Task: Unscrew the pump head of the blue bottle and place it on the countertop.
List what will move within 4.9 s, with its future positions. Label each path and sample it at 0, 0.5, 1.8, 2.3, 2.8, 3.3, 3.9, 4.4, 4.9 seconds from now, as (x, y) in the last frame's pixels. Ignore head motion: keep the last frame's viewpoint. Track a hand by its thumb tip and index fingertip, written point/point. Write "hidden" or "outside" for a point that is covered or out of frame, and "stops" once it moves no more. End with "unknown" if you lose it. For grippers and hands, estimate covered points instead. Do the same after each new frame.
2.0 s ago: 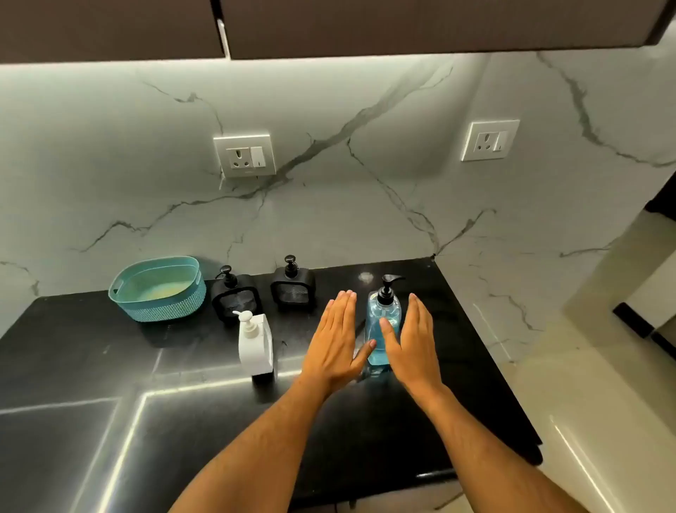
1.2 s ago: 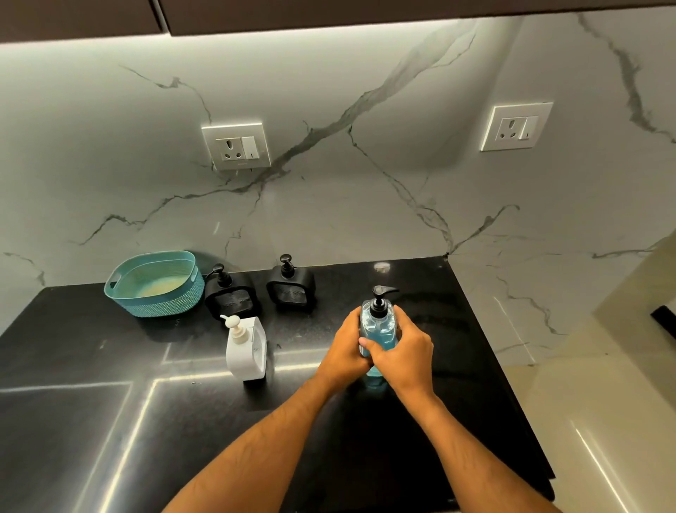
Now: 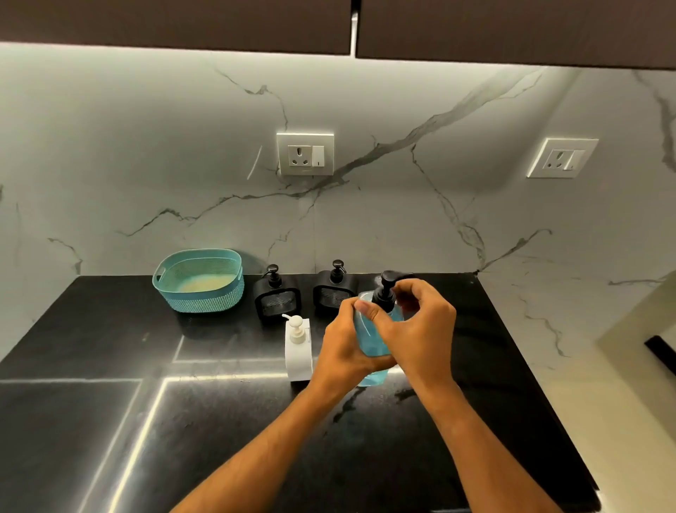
clear bottle of blue liquid: (376, 336) (387, 318) (386, 315) (387, 313) (389, 314) (391, 315) (393, 318) (398, 318) (398, 321)
black pump head with long tube: (386, 291) (389, 271) (390, 266) (391, 263) (395, 265) (398, 265) (405, 268) (410, 270) (429, 247)
left hand: (403, 352)/(370, 307) (412, 331)/(382, 287) (411, 328)/(384, 286) (410, 326)/(384, 282) (413, 325)/(385, 281) (417, 324)/(387, 280) (418, 328)/(390, 284) (422, 330)/(395, 286) (422, 336)/(395, 288)
right hand: (361, 302)/(388, 286) (372, 281)/(388, 267) (387, 278)/(396, 249) (386, 279)/(394, 249) (388, 283)/(402, 237) (393, 282)/(400, 257) (387, 282)/(405, 252) (389, 281)/(411, 254) (411, 256)/(426, 235)

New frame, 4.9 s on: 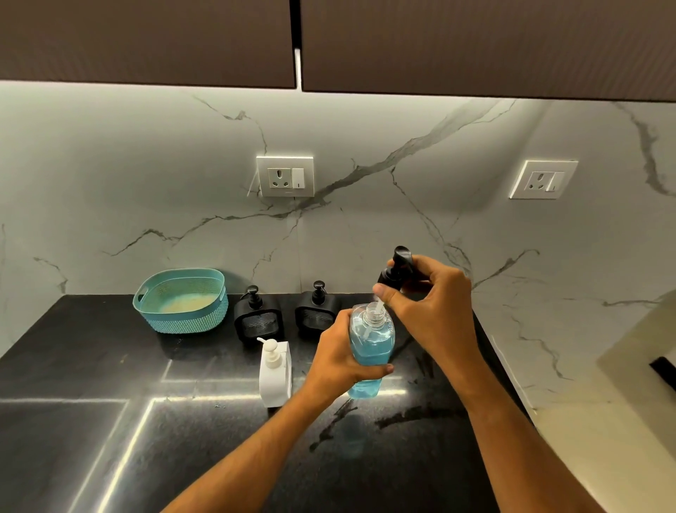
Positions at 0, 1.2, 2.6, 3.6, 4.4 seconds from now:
clear bottle of blue liquid: (371, 347) (367, 354) (366, 366) stops
black pump head with long tube: (396, 273) (433, 236) (476, 288) (454, 397) (442, 405)
left hand: (395, 364)/(368, 313) (389, 372)/(365, 324) (387, 381)/(364, 335) (385, 389)/(364, 342) (387, 391)/(367, 342)
right hand: (375, 283)/(392, 261) (415, 235)/(432, 221) (468, 288)/(486, 279) (448, 401)/(461, 401) (433, 412)/(451, 405)

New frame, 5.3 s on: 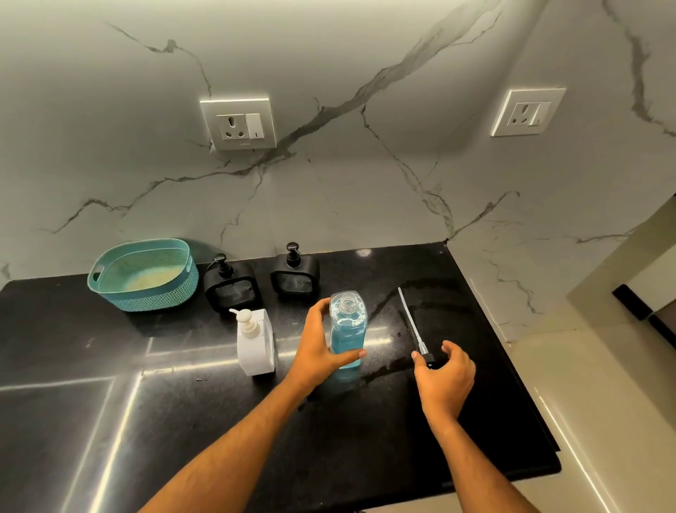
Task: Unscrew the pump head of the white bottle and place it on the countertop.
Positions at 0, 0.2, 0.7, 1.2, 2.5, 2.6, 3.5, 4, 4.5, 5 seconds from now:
left hand: (369, 351)/(337, 300) (359, 354)/(325, 302) (294, 368)/(253, 317) (253, 382)/(210, 341) (274, 358)/(247, 311) (274, 359)/(248, 311) (271, 362)/(235, 308) (277, 366)/(241, 310) (277, 364)/(238, 310) (281, 360)/(240, 308)
right hand: (414, 355)/(443, 345) (401, 334)/(432, 320) (305, 319)/(338, 294) (244, 353)/(270, 322) (239, 334)/(252, 317) (238, 332)/(249, 315) (222, 343)/(249, 287) (232, 333)/(257, 283) (229, 338)/(252, 280) (224, 335)/(257, 279)

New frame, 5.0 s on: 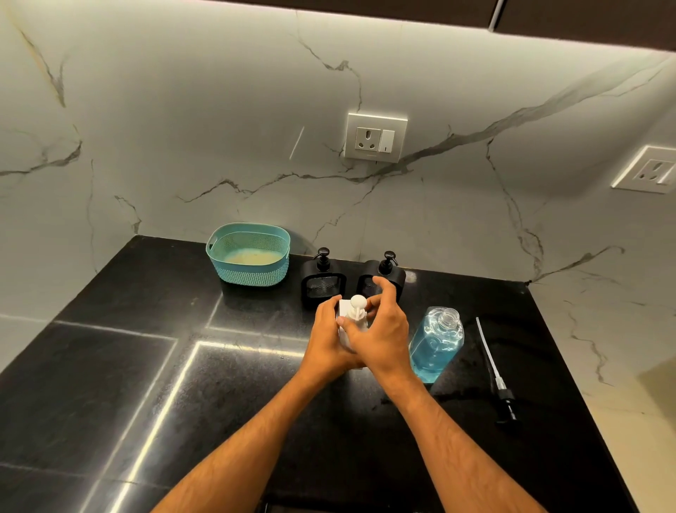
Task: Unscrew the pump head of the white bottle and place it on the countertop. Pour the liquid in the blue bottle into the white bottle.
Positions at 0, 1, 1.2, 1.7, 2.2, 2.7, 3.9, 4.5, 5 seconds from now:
white rectangular bottle: (348, 331) (343, 333) (339, 334) (335, 335) (332, 340) (327, 348) (326, 352) (346, 338) (369, 334)
white pump head with short tube: (357, 307) (361, 286) (363, 285) (361, 290) (382, 315) (379, 370) (376, 378) (378, 384) (378, 384)
left hand: (375, 356)/(341, 300) (366, 360)/(330, 304) (362, 363)/(325, 305) (360, 363)/(323, 306) (357, 371)/(320, 310) (352, 381)/(317, 321) (353, 388)/(315, 323) (374, 374)/(337, 309) (397, 371)/(357, 303)
right hand: (336, 319)/(373, 277) (357, 288)/(366, 261) (357, 287)/(369, 261) (353, 291)/(368, 268) (377, 317)/(383, 309) (375, 374)/(384, 376) (373, 374)/(385, 372) (421, 363)/(446, 364) (411, 350)/(465, 328)

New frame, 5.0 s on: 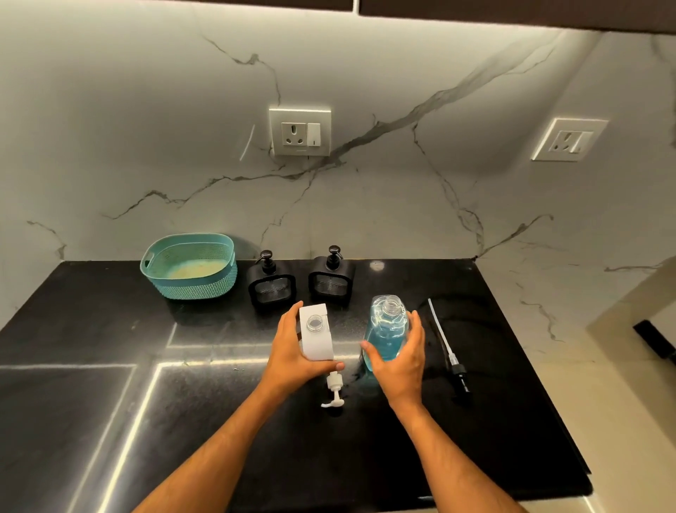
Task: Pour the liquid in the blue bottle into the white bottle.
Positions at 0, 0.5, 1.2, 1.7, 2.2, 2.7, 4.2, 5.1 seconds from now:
clear bottle of blue liquid: (386, 333) (386, 331) (386, 330) (384, 331) (381, 324) (375, 323) (390, 319) (390, 314)
white rectangular bottle: (316, 333) (318, 329) (322, 327) (324, 327) (327, 323) (332, 323) stops
left hand: (345, 366)/(303, 303) (347, 361)/(308, 299) (352, 357)/(311, 295) (352, 357)/(314, 294) (354, 355)/(315, 289) (353, 357)/(319, 291) stops
right hand: (361, 342)/(410, 312) (365, 354)/(395, 310) (362, 349)/(390, 307) (362, 349)/(390, 306) (364, 347)/(388, 299) (363, 347)/(381, 292) (376, 344)/(374, 283) (378, 340)/(374, 280)

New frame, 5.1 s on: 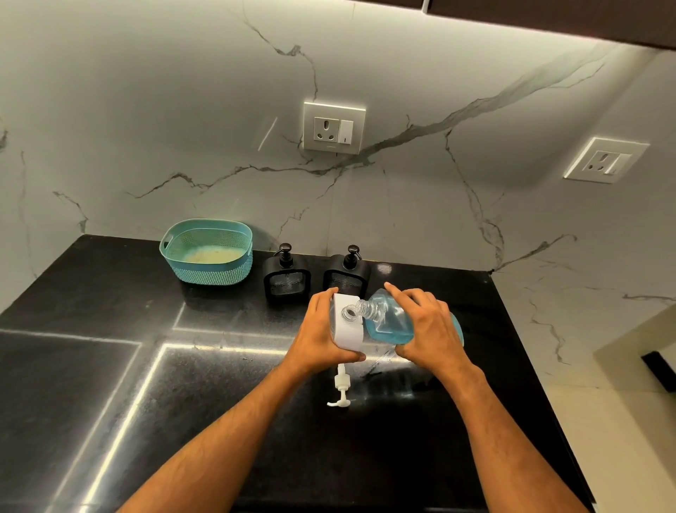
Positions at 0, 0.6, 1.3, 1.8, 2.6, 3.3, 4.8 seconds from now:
right hand: (391, 344)/(393, 284) (394, 339)/(395, 279) (398, 339)/(396, 278) (401, 340)/(396, 278) stops

